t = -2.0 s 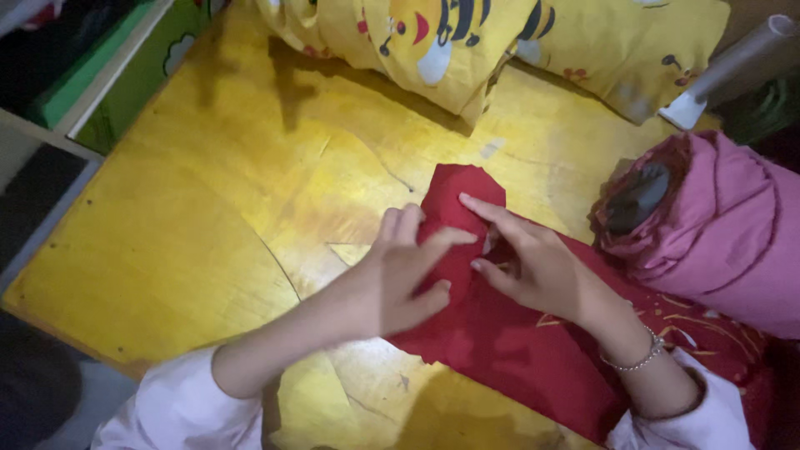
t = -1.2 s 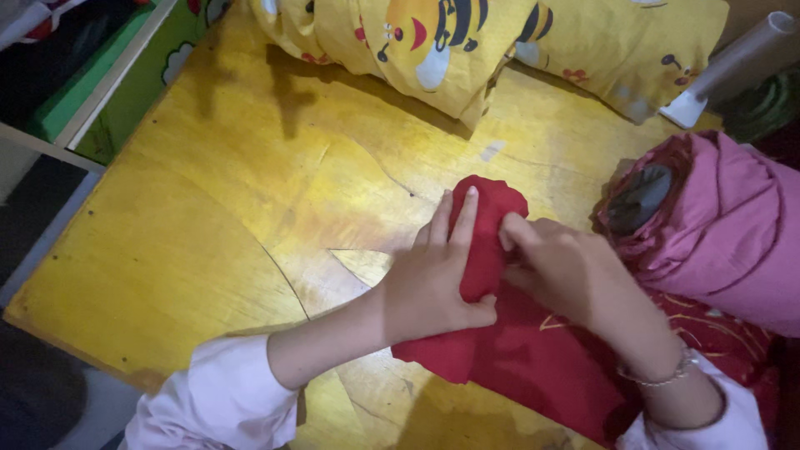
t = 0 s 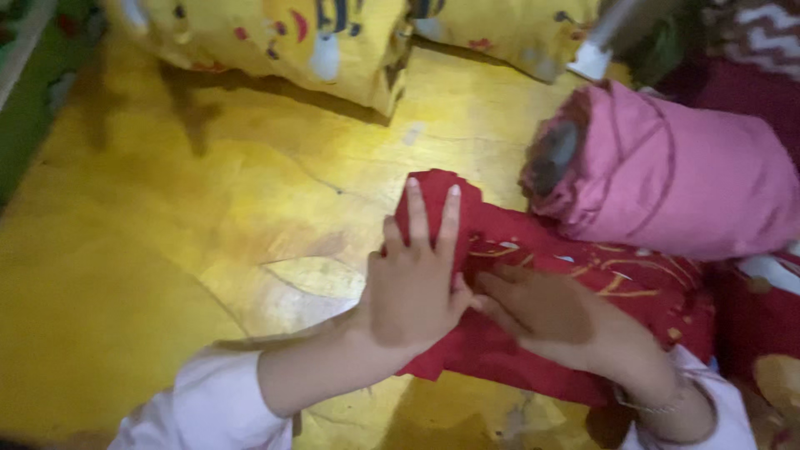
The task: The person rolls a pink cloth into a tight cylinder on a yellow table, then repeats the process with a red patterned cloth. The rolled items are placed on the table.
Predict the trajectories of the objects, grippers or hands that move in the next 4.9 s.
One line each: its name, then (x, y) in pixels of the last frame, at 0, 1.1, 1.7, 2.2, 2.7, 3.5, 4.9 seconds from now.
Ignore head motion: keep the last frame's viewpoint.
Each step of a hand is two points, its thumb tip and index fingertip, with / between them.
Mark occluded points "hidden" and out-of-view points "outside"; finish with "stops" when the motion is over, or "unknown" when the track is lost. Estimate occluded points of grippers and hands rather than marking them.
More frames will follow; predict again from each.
red floral patterned cloth: (562, 275) (578, 315) (560, 292) (551, 299) (551, 304) (558, 318) (539, 338)
left hand: (459, 281)/(449, 187) (496, 224)/(483, 208) (425, 190)/(429, 184) (422, 186)/(422, 186) (436, 212)/(438, 195) (469, 211)/(452, 216) (476, 255)/(459, 258)
right hand: (481, 309)/(480, 284) (434, 380)/(435, 310) (449, 349)/(456, 340) (454, 362)/(455, 349) (460, 394)/(453, 342) (449, 413)/(467, 356) (441, 442)/(456, 393)

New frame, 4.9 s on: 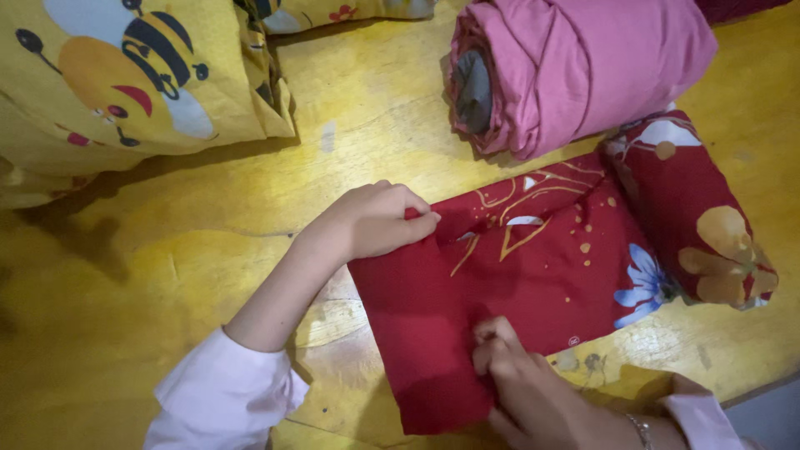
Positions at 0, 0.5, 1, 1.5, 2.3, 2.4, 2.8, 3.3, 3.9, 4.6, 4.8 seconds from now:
red floral patterned cloth: (531, 269) (535, 269) (539, 272) (541, 275) (528, 299) (532, 294) (568, 279) (571, 289) (558, 292) (567, 289) (567, 294)
left hand: (434, 224)/(421, 233) (428, 231)/(425, 204) (422, 244)/(411, 226) (436, 240)/(415, 223) (432, 268)/(434, 262) (435, 269)/(439, 264) (454, 264)/(448, 259) (445, 277)/(443, 231) (405, 262)/(393, 248) (427, 301)/(415, 253) (433, 276)/(420, 258)
right hand: (492, 409)/(482, 358) (500, 423)/(452, 365) (509, 417)/(480, 352) (518, 433)/(505, 353) (622, 290)/(616, 258) (641, 273)/(644, 241) (554, 442)/(516, 397) outside/(510, 384) (532, 443)/(521, 367) (537, 424)/(529, 368) (529, 441)/(522, 365)

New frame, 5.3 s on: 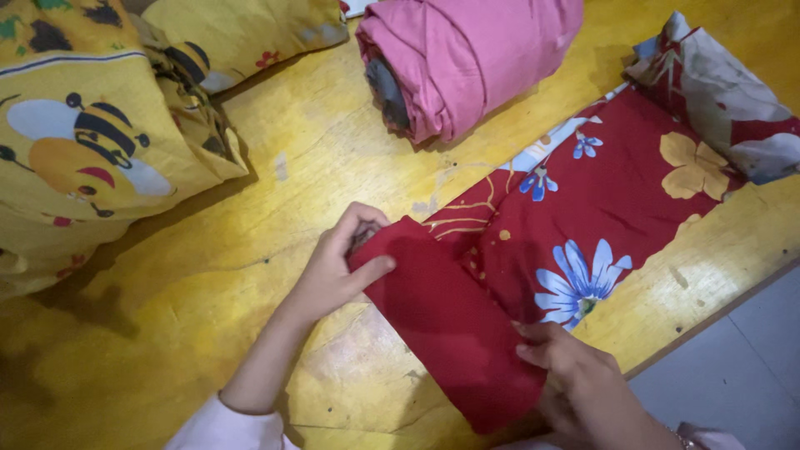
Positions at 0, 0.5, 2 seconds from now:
red floral patterned cloth: (531, 244) (539, 241) (586, 247)
left hand: (401, 264)/(388, 230) (405, 252)/(404, 235) (434, 223)/(436, 219)
right hand: (547, 393)/(525, 348) (542, 379)/(531, 330) (573, 357)/(596, 315)

